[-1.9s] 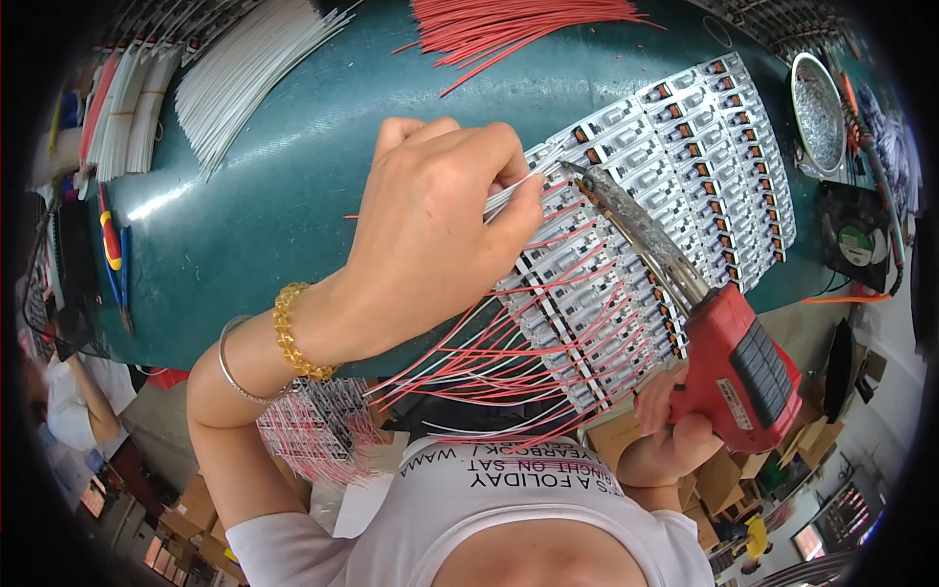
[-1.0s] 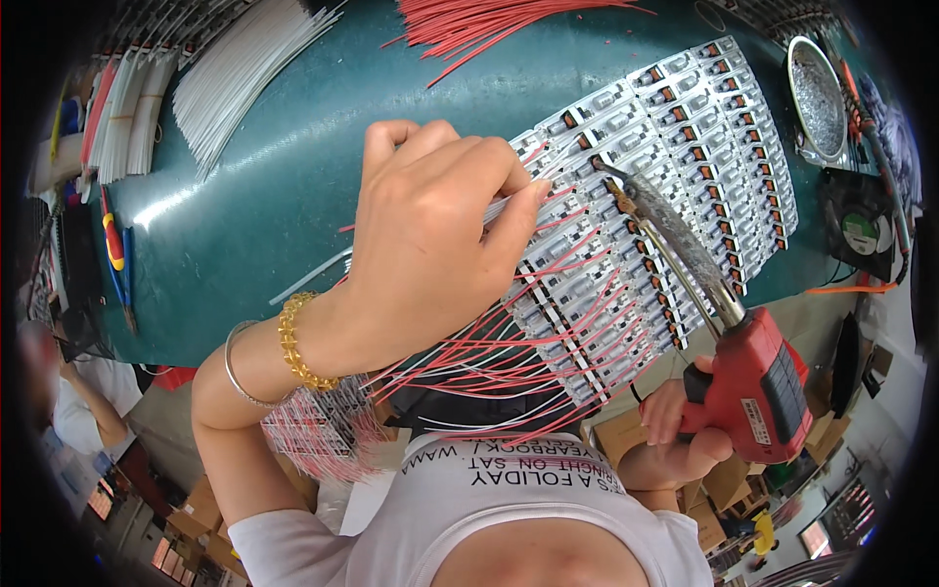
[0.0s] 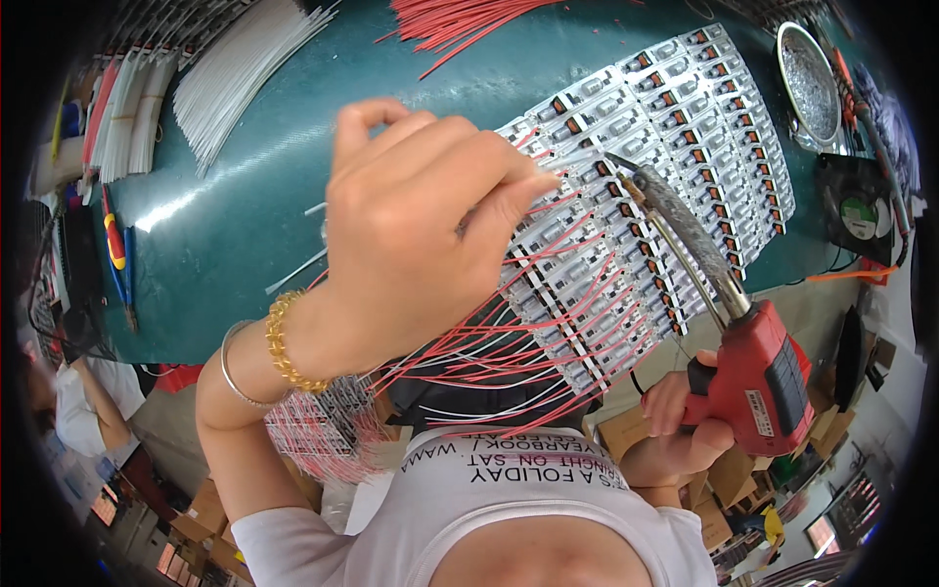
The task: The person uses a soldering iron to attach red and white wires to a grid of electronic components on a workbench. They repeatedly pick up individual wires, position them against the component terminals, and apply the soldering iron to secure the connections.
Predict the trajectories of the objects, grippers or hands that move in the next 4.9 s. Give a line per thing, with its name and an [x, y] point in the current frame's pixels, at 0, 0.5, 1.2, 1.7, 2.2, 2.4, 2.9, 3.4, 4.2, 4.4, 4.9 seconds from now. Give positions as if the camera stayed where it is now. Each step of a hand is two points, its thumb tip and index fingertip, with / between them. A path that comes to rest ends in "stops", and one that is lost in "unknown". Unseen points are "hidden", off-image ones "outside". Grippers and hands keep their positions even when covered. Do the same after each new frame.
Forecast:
red soldering gun: [754, 352] [727, 344] [753, 369] [734, 375] [732, 374] [731, 372] [732, 378] [748, 383] [735, 390] [739, 388] [745, 399]
small bunch of white wires: [469, 220] [504, 221] [546, 177] [538, 229] [566, 206] [566, 205] [566, 205] [509, 269] [545, 250] [542, 256] [554, 295]
left hand: [522, 183]/[505, 197] [524, 200]/[509, 211] [519, 183]/[515, 190] [545, 213]/[533, 231] [545, 213]/[534, 231] unknown
right hand: [722, 444]/[698, 335] [708, 433]/[681, 346] [719, 454]/[698, 345] [700, 472]/[689, 375] [688, 464]/[680, 367] [687, 454]/[678, 367] [701, 458]/[687, 354] [715, 470]/[705, 356] [705, 468]/[693, 371] [708, 466]/[692, 366] [713, 487]/[699, 389]

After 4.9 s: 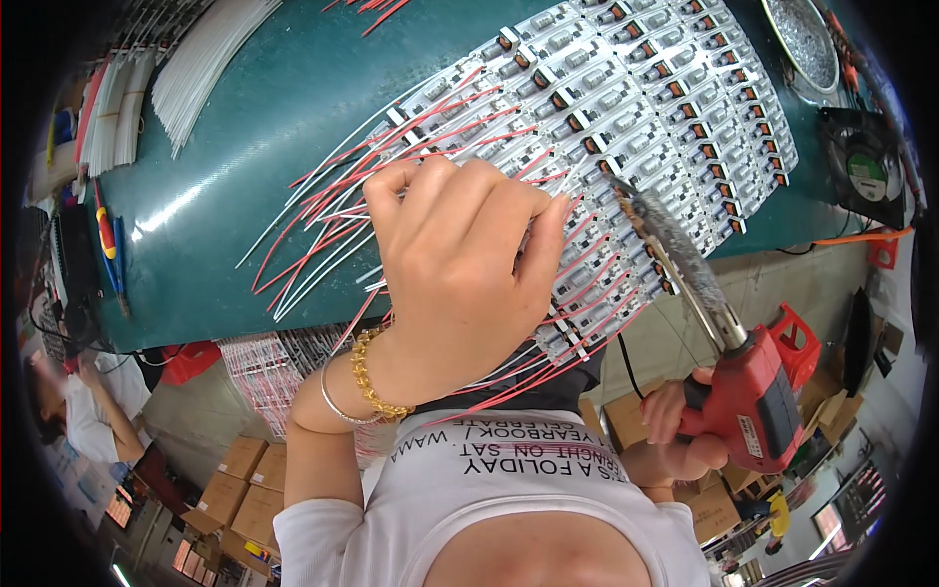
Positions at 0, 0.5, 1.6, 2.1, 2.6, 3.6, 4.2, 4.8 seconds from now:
red soldering gun: [753, 374] [741, 376] [727, 380] [732, 382] [746, 402] [744, 405] [725, 409] [759, 393]
small bunch of white wires: [522, 247] [556, 194] [570, 233] [565, 234] [594, 236] [599, 238] [601, 250] hidden
left hand: [536, 206]/[534, 218] [534, 201]/[533, 214] [545, 243]/[539, 258] [544, 237]/[546, 251] [573, 244]/[572, 256] [575, 246]/[578, 255] [578, 253]/[582, 262] [590, 277]/[587, 270]
right hand: [717, 475]/[702, 363] [706, 474]/[694, 366] [696, 475]/[689, 365] [692, 463]/[688, 355] [705, 491]/[701, 384] [707, 483]/[702, 379] [680, 480]/[683, 387] [722, 473]/[714, 369]

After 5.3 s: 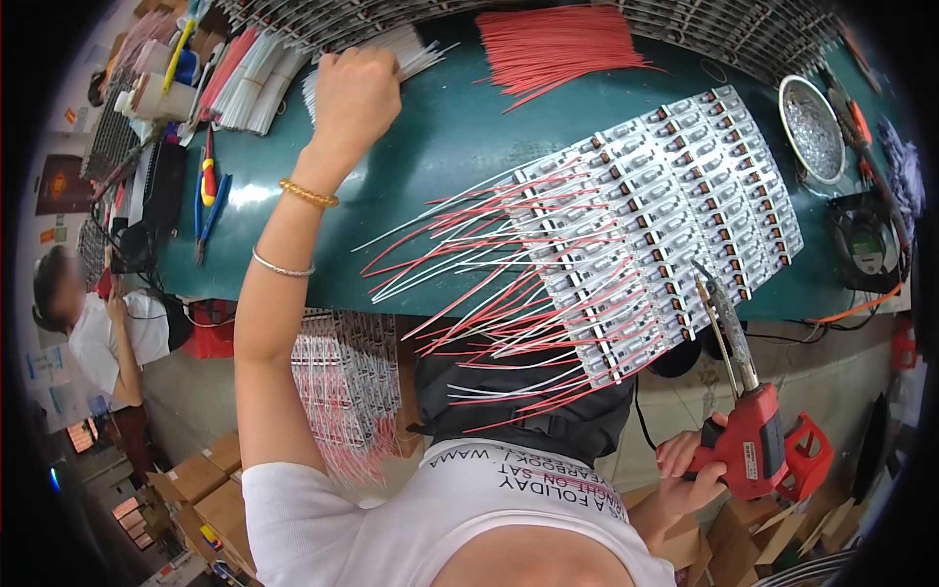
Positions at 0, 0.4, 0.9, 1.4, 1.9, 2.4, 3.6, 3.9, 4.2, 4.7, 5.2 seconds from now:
red soldering gun: [751, 417] [755, 434] [728, 463] [730, 468] [746, 476] [718, 471] [716, 485] [726, 489] [740, 478] [840, 349] [782, 235]
small bunch of white wires: [406, 65] [465, 114] [613, 327] [615, 326] [646, 338] [650, 328] [656, 341] [656, 340] [653, 342] [610, 105] [632, 122]
left hand: [396, 73]/[388, 76] [457, 136]/[445, 137] [603, 336]/[599, 332] [604, 335]/[600, 331] [627, 338]/[622, 345] [632, 330]/[629, 340] [648, 349]/[636, 352] [643, 345]/[639, 354] [639, 344]/[641, 349] [607, 109]/[589, 118] [630, 131]/[612, 132]
right hand: [722, 475]/[718, 407] [720, 490]/[719, 416] [698, 530]/[697, 444] [694, 532]/[699, 450] [707, 536]/[714, 453] [691, 528]/[693, 458] [694, 536]/[694, 465] [695, 546]/[702, 468] [701, 539]/[715, 455] [803, 406]/[814, 328] [789, 288]/[758, 270]

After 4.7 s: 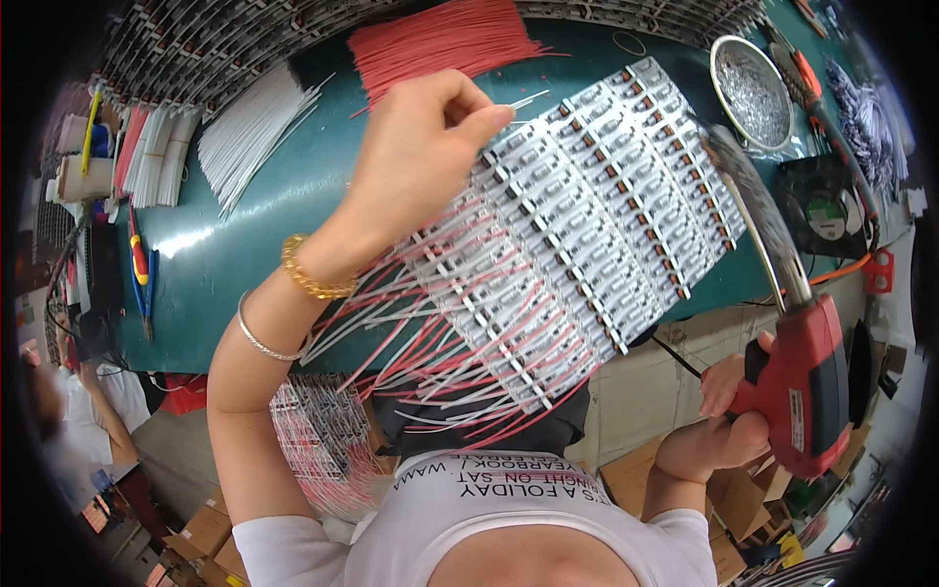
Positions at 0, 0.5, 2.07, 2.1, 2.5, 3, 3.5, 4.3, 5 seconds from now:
red soldering gun: [804, 352] [729, 227] [750, 268] [750, 268] [756, 281] [742, 283] [744, 292] stops
small bunch of white wires: [509, 109] [540, 120] [508, 165] [508, 166] [502, 162] [539, 173] [535, 174] [536, 156] [541, 158]
left hand: [505, 114]/[487, 128] [539, 131]/[518, 136] [533, 156]/[507, 161] [533, 156]/[507, 161] [537, 161]/[530, 149] [556, 165]/[538, 171] [556, 164]/[535, 172] [561, 152]/[539, 157] [560, 153]/[541, 159]
right hand: [758, 427]/[774, 322] [737, 301]/[705, 263] [735, 343]/[710, 292] [738, 343]/[711, 290] [746, 355]/[713, 292] [738, 359]/[707, 308] [719, 372]/[712, 303] [735, 361]/[706, 304] [720, 365]/[704, 304]

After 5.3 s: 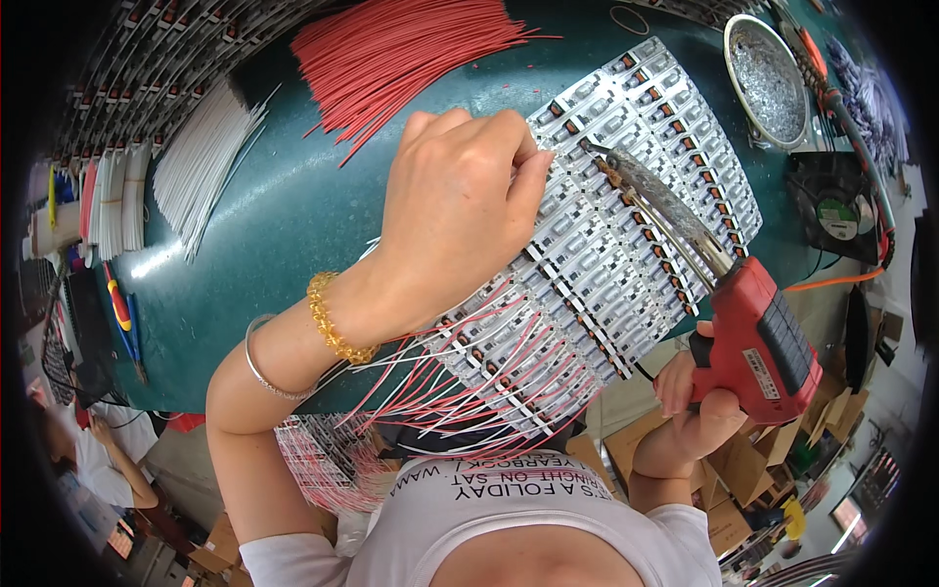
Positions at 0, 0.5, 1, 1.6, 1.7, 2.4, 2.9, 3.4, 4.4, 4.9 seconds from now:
red soldering gun: [753, 313] [748, 323] [750, 336] [769, 336] [769, 336] [764, 346] [763, 352] [761, 349] [739, 351] [735, 346]
small bunch of white wires: [518, 170] [525, 192] [534, 198] hidden hidden hidden hidden hidden hidden hidden
small bunch of white wires: hidden hidden hidden [247, 130] [246, 132] [246, 154] [234, 156] [424, 206] [544, 215] [536, 215]
left hand: [542, 161]/[521, 168] [545, 185]/[532, 175] [546, 187]/[538, 183] [233, 153]/[226, 150] [233, 152]/[227, 155] [239, 173]/[240, 154] [222, 173]/[221, 172] [421, 217]/[410, 212] [539, 225]/[527, 230] [537, 224]/[525, 229]
right hand: [732, 401]/[710, 314] [734, 407]/[702, 331] [724, 418]/[702, 336] [750, 419]/[720, 329] [749, 420]/[719, 326] [746, 422]/[717, 333] [745, 420]/[716, 338] [743, 426]/[715, 338] [704, 431]/[693, 346] [714, 428]/[689, 345]

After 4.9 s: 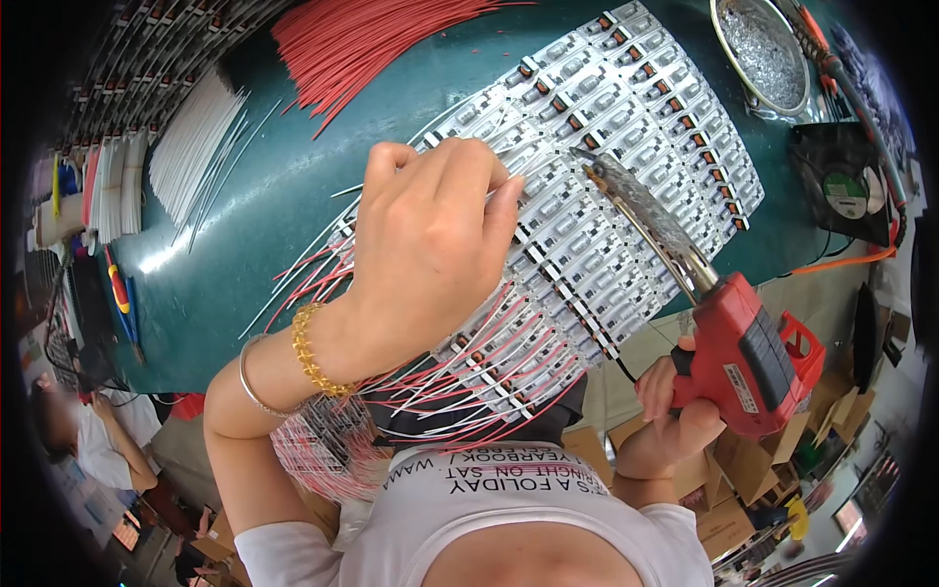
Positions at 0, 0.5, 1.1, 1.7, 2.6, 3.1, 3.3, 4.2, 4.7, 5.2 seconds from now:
red soldering gun: [735, 327] [731, 332] [748, 347] [726, 358] [734, 360] [726, 361] [737, 366] [731, 375] [737, 386] [744, 392]
small bunch of white wires: [508, 179] [509, 180] [522, 208] [521, 211] [558, 216] [559, 210] [561, 212] [590, 218] [588, 222] [603, 237]
left hand: [510, 189]/[495, 193] [513, 191]/[496, 193] [537, 200]/[517, 213] [536, 202]/[518, 213] [542, 223]/[528, 236] [541, 221]/[527, 236] [544, 222]/[529, 237] [577, 230]/[561, 244] [573, 231]/[557, 245] [587, 246]/[581, 243]
right hand: [710, 418]/[685, 327] [698, 420]/[683, 322] [725, 434]/[701, 335] [687, 429]/[688, 352] [715, 447]/[691, 350] [700, 442]/[682, 360] [707, 448]/[694, 353] [710, 460]/[697, 365] [706, 464]/[696, 367] [716, 468]/[703, 368]

